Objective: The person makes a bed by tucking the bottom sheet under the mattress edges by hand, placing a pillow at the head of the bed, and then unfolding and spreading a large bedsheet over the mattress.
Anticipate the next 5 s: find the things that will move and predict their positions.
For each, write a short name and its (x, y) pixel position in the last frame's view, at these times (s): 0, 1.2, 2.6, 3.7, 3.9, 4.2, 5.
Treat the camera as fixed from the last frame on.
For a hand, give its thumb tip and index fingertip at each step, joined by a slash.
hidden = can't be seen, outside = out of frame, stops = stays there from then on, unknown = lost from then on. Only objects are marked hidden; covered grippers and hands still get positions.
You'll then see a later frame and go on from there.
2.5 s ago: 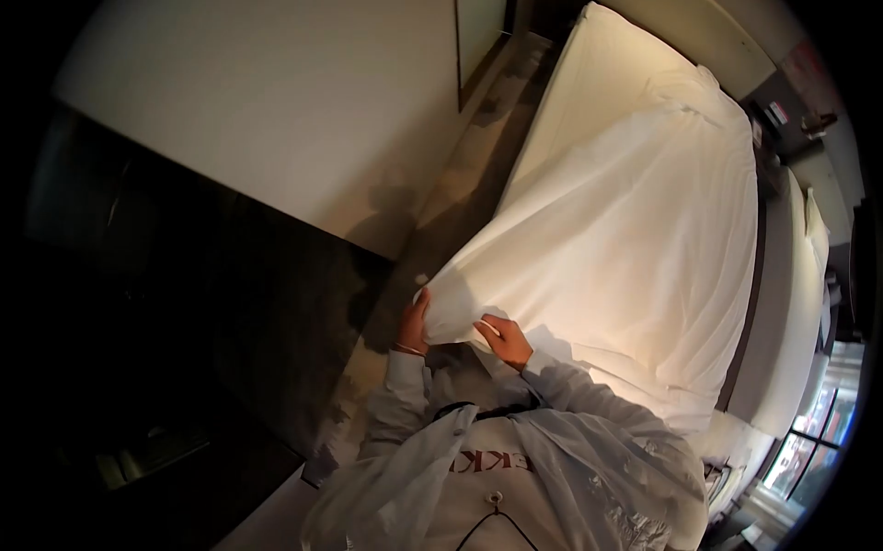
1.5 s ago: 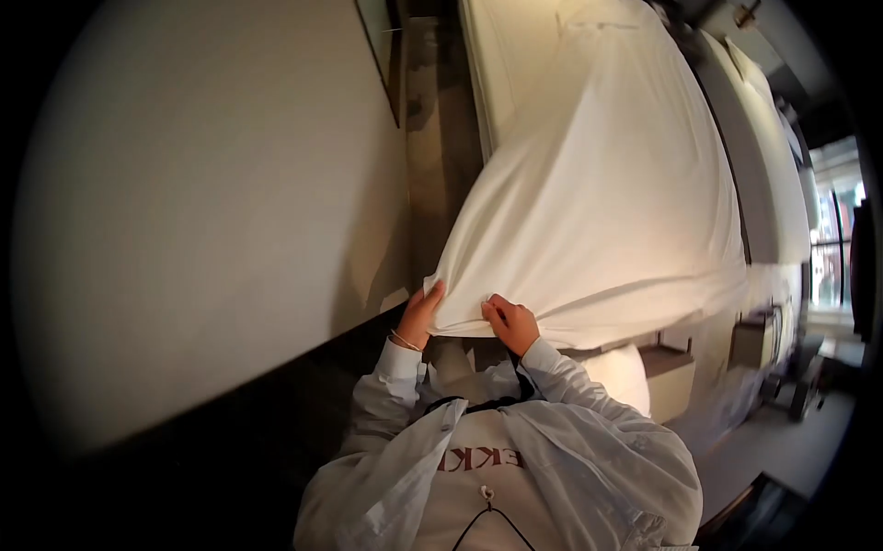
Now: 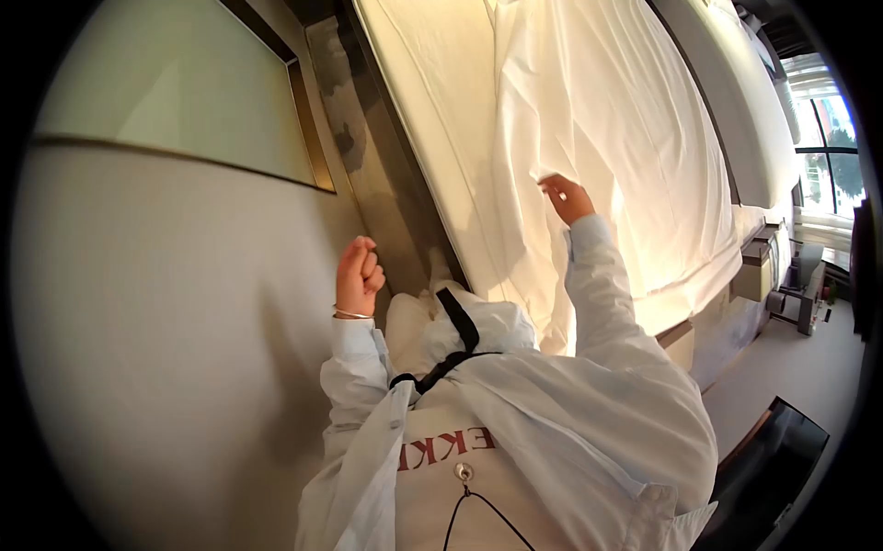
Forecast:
large white bedsheet: (607, 158) (607, 158) (610, 148) (601, 213) (635, 172) (616, 72) (566, 50)
left hand: (358, 242)/(371, 250) (430, 125)/(427, 129) (410, 106)/(398, 96) (543, 121)/(537, 129) (564, 109)/(566, 123) (518, 29)/(529, 46) (467, 39)/(475, 23)
right hand: (551, 189)/(542, 184) (479, 217)/(472, 220) (540, 276)/(551, 278) (543, 318)/(545, 308) (541, 365)/(548, 355) (448, 416)/(458, 410) (441, 328)/(441, 347)

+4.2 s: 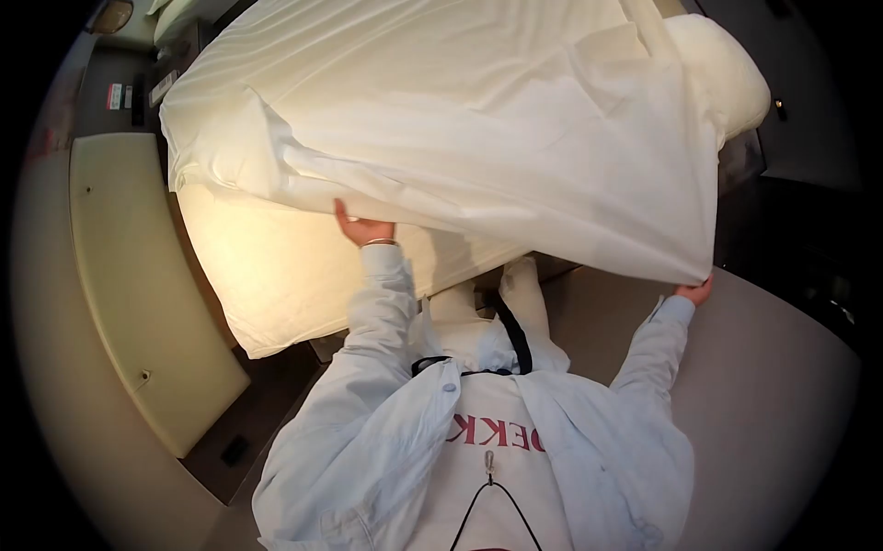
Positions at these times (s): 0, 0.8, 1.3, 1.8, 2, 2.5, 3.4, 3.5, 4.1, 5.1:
large white bedsheet: (455, 117) (445, 126) (310, 147) (306, 159) (283, 211) (279, 212) (292, 227) (297, 228) (339, 208) (376, 173)
left hand: (338, 200)/(354, 181) (394, 281)/(363, 269) (310, 381)/(295, 354) (210, 322)/(228, 312) (181, 401)/(179, 391) (245, 429)/(245, 415) (276, 444)/(281, 435) (283, 438)/(291, 433) (274, 375)/(278, 377) (253, 320)/(257, 323)
right hand: (711, 274)/(708, 262) (630, 253)/(644, 253) (329, 365)/(323, 337) (327, 418)/(324, 410) (303, 410)/(303, 401) (330, 386)/(330, 379) (305, 384)/(306, 376) (302, 384)/(303, 377) (331, 362)/(332, 355) (413, 340)/(416, 328)

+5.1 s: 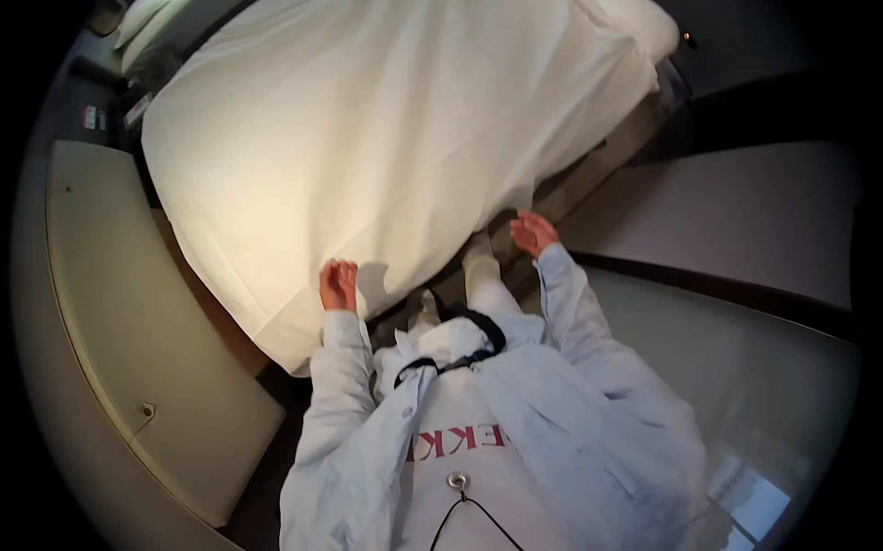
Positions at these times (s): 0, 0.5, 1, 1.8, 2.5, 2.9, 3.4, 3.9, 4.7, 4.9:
large white bedsheet: (393, 138) (393, 138) (413, 151) (427, 135) (409, 93) (409, 93) (650, 64) (630, 56) (600, 56) (645, 61)
left hand: (326, 265)/(333, 267) (401, 226)/(407, 233) (463, 210)/(463, 212) (494, 198)/(494, 201) (556, 146)/(559, 151) (607, 117)/(610, 121) (619, 109)/(620, 114) (622, 113)/(623, 117) (632, 105)/(633, 108) (641, 103)/(641, 106)
right hand: (525, 221)/(521, 213) (542, 194)/(555, 199) (542, 198)/(540, 205) (575, 232)/(576, 238) (608, 209)/(603, 206) (626, 147)/(626, 150) (677, 156)/(672, 161) (660, 165)/(660, 164) (638, 117)/(632, 124) (672, 131)/(665, 132)

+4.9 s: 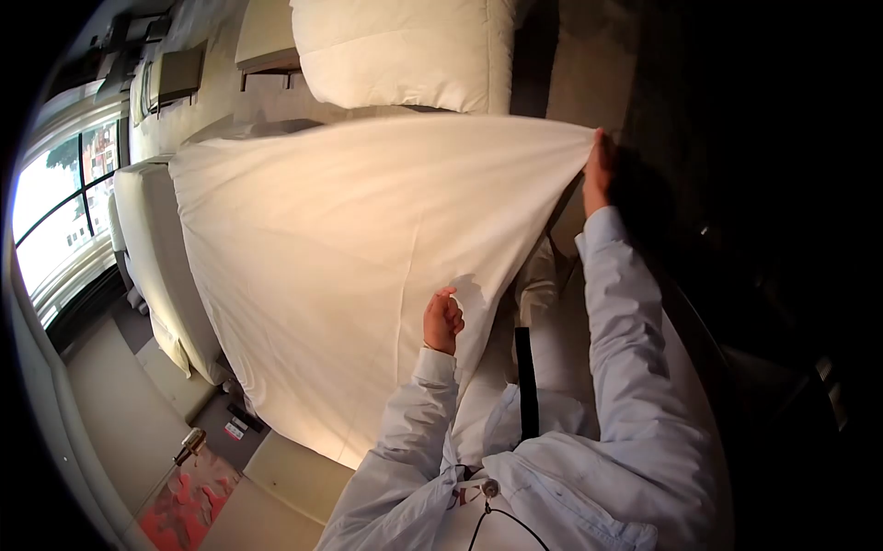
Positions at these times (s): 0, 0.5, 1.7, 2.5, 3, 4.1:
large white bedsheet: (352, 255) (350, 246) (352, 252) (350, 330) stops
left hand: (446, 293)/(453, 290) (444, 290)/(452, 289) (460, 271)/(469, 269) (396, 349)/(399, 342) (371, 405)/(370, 400) (436, 497)/(447, 498)
right hand: (599, 130)/(587, 140) (562, 164)/(561, 179) (530, 173)/(539, 185) (480, 251)/(470, 217) (420, 315)/(422, 295) (378, 468)/(373, 465)

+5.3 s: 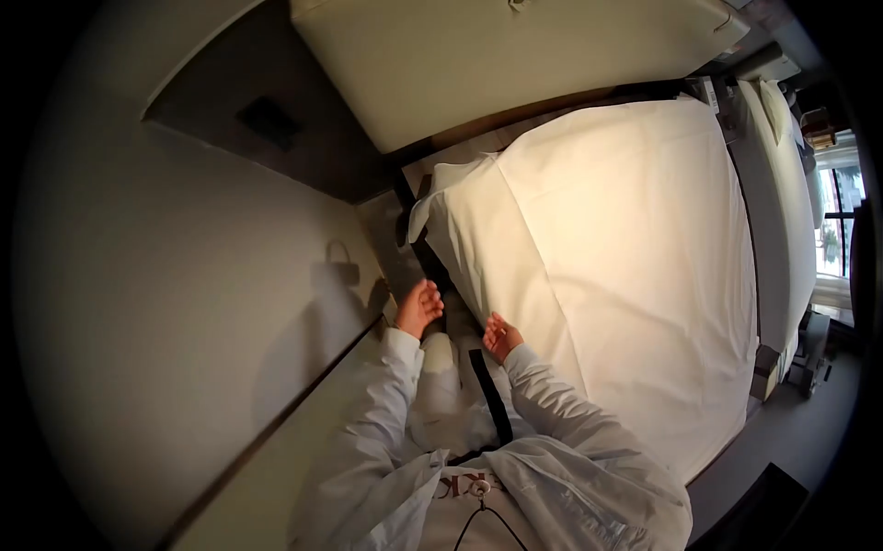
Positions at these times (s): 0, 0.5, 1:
large white bedsheet: (621, 262) (621, 262) (596, 263)
left hand: (423, 280)/(432, 288) (435, 195)/(441, 217) (416, 193)/(415, 201)
right hand: (497, 319)/(493, 312) (511, 335)/(497, 338) (510, 347)/(506, 353)

